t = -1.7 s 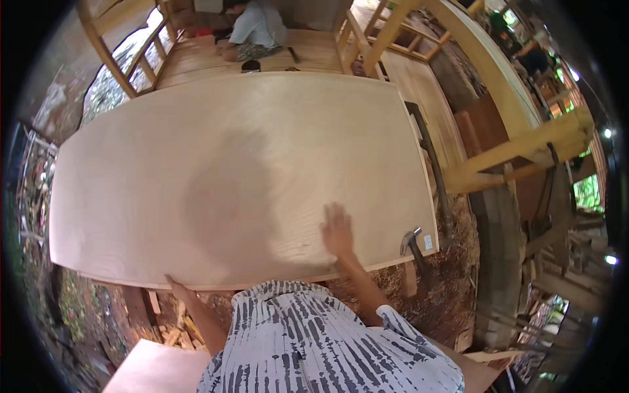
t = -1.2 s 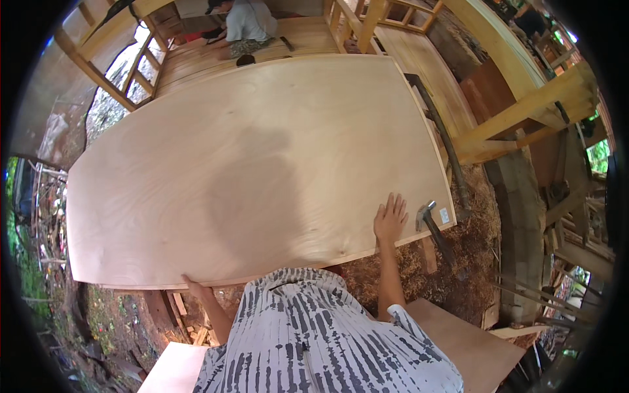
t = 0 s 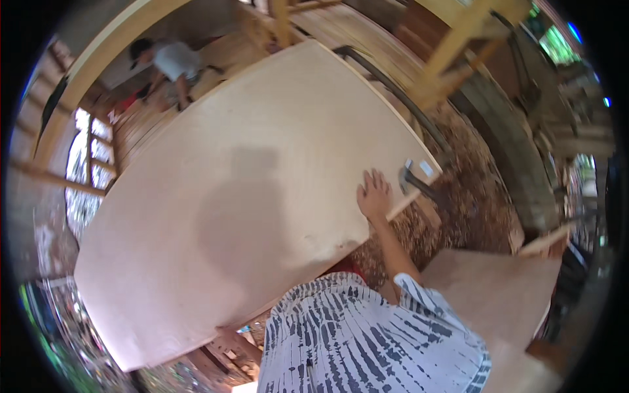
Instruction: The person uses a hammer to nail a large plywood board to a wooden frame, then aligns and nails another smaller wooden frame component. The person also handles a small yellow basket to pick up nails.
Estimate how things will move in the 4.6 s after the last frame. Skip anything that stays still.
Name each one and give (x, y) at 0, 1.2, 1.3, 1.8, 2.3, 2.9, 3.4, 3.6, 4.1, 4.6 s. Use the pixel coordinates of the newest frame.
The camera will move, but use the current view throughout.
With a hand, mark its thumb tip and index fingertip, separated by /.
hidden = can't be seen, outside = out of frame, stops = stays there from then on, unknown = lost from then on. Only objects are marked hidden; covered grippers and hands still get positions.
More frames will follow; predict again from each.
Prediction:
large plywood sheet with white label: (241, 196) (241, 196) (241, 196) (241, 196) (310, 135) (310, 139) (274, 139) (264, 146) (246, 189) (233, 179)
claw hammer with dark handle: (420, 185) (461, 220) (466, 225) (467, 238) (455, 250) (453, 251) (452, 251) (452, 252) (452, 257) (453, 262)
chisel with yellow and black handle: hidden hidden hidden hidden hidden hidden hidden (361, 26) (361, 26) (319, 43)
left hand: (215, 324)/(209, 331) (437, 178)/(441, 165) (434, 177)/(439, 163) (425, 159)/(431, 150) (433, 154)/(435, 147) (441, 144)/(438, 143) (428, 168)/(424, 166) (424, 181)/(418, 179) (396, 170)/(396, 167) (320, 45)/(303, 38)
right hand: (362, 187)/(367, 172) (461, 235)/(464, 233) (465, 239)/(468, 239) (458, 245)/(456, 249) (443, 255)/(439, 258) (437, 256)/(432, 259) (447, 272)/(441, 275) (451, 290)/(445, 293) (458, 292)/(452, 294) (442, 270)/(437, 271)

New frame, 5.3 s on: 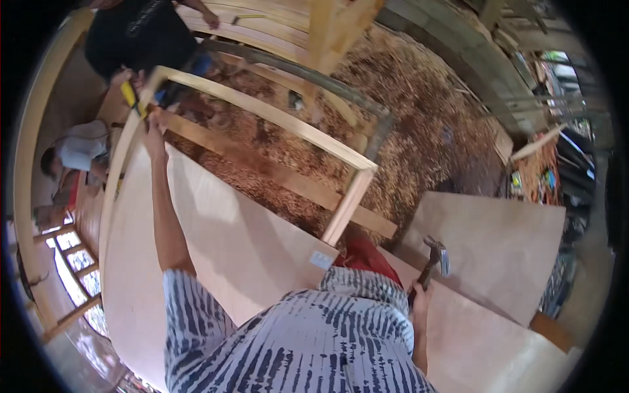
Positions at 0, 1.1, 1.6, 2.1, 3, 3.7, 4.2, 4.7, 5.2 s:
claw hammer with dark handle: (427, 272) (444, 164) (396, 114) (364, 172) hidden hidden (362, 248) (344, 252) (343, 246)
chisel with yellow and black handle: (137, 105) (333, 273) (370, 250) (370, 245) (387, 248) (386, 247) (386, 242) stops
left hand: (148, 114)/(160, 115) (326, 260)/(331, 259) (356, 243)/(363, 240) (363, 230)/(366, 233) (369, 246)/(372, 248) (367, 244)/(372, 246) (369, 240)/(374, 241) stops
right hand: (418, 282)/(417, 286) (438, 175)/(442, 174) (401, 125)/(403, 123) (371, 179)/(362, 178) (369, 266)/(359, 270) (365, 265)/(364, 261) (368, 279)/(364, 274) (356, 267)/(351, 262) (360, 262)/(355, 257)

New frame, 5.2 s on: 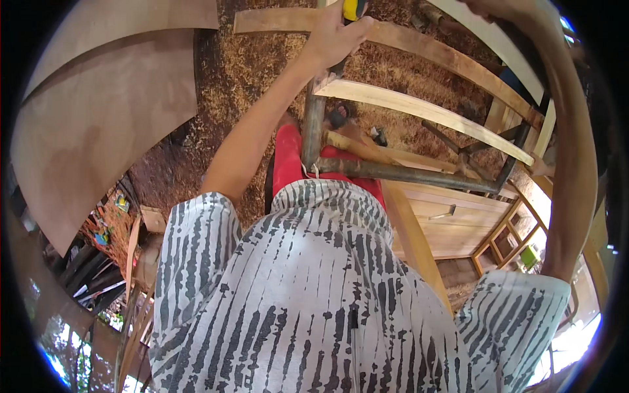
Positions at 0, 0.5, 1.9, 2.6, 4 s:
claw hammer with dark handle: (511, 29) (507, 35) (459, 108) (535, 59) (519, 41)
chisel with yellow and black handle: (350, 20) (351, 25) outside (348, 7) (357, 17)
left hand: (372, 18)/(361, 18) (372, 27)/(362, 24) outside outside (379, 6)/(369, 9)
right hand: outside outside (440, 96)/(443, 105) outside/(522, 8) outside

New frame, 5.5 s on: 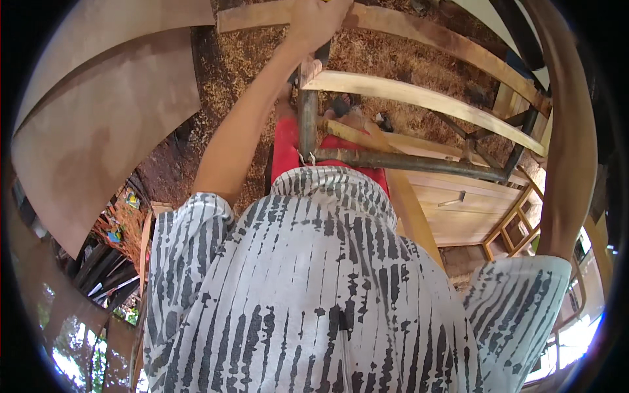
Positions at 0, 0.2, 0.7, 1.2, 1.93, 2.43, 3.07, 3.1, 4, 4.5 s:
claw hammer with dark handle: (511, 20) (502, 30) (480, 54) (434, 89) (459, 75) (520, 16) hidden hidden (455, 78) (429, 116)
chisel with yellow and black handle: (324, 15) (323, 25) (205, 42) (311, 69) outside (334, 11) (342, 13) (339, 12) (305, 68) outside
left hand: outside/(344, 3) (345, 15)/(339, 12) (237, 38)/(229, 40) (319, 78)/(314, 68) outside outside (363, 7)/(352, 12) (362, 11)/(351, 16) (319, 80)/(309, 60) outside/(270, 0)
right hand: outside outside (455, 35)/(460, 39) (413, 85)/(415, 82) (441, 78)/(441, 68) outside outside outside (439, 76)/(444, 64) (422, 124)/(429, 119)

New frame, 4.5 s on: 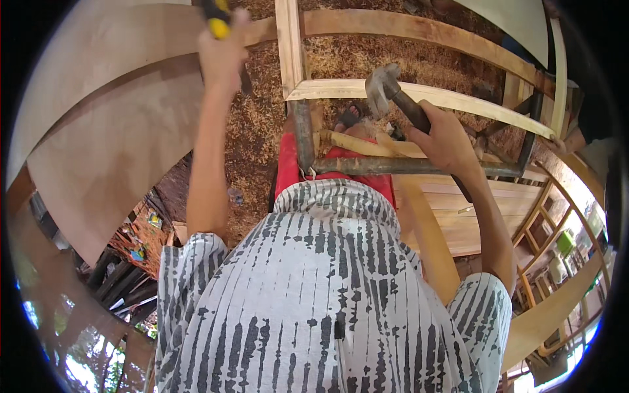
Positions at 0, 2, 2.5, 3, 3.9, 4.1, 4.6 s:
claw hammer with dark handle: (421, 120) hidden outside outside outside outside outside
chisel with yellow and black handle: (223, 29) (295, 8) (296, 13) (296, 12) (315, 2) (316, 10) (299, 14)
left hand: (246, 20)/(240, 27) outside outside/(305, 2) outside outside (344, 6)/(330, 3) (327, 10)/(307, 8)

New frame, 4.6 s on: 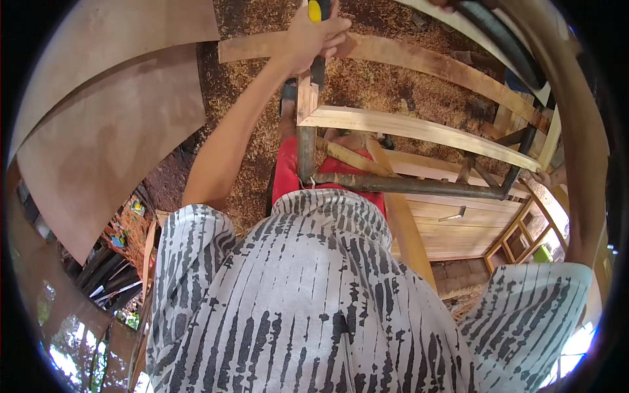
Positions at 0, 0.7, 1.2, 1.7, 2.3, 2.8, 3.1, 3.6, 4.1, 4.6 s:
claw hammer with dark handle: (482, 18) (491, 25) (485, 26) (512, 32) (491, 23) (456, 74) (399, 156) (380, 175) (373, 177) (365, 163)
chisel with yellow and black handle: (318, 22) (321, 33) (319, 30) (315, 34) (309, 40) (213, 57) (310, 87) (231, 100) (300, 79) (301, 91)
left hand: (347, 21)/(328, 16) (351, 34)/(336, 33) (345, 29)/(328, 23) (345, 34)/(340, 27) (338, 44)/(323, 47) (262, 59)/(253, 63) (319, 100)/(305, 82) (262, 98)/(249, 89) (308, 95)/(301, 85) (291, 100)/(295, 85)
right hand: outside outside outside outside outside (431, 78)/(436, 50) (404, 172)/(411, 158) (383, 193)/(391, 173) (374, 193)/(383, 178) (368, 181)/(377, 163)

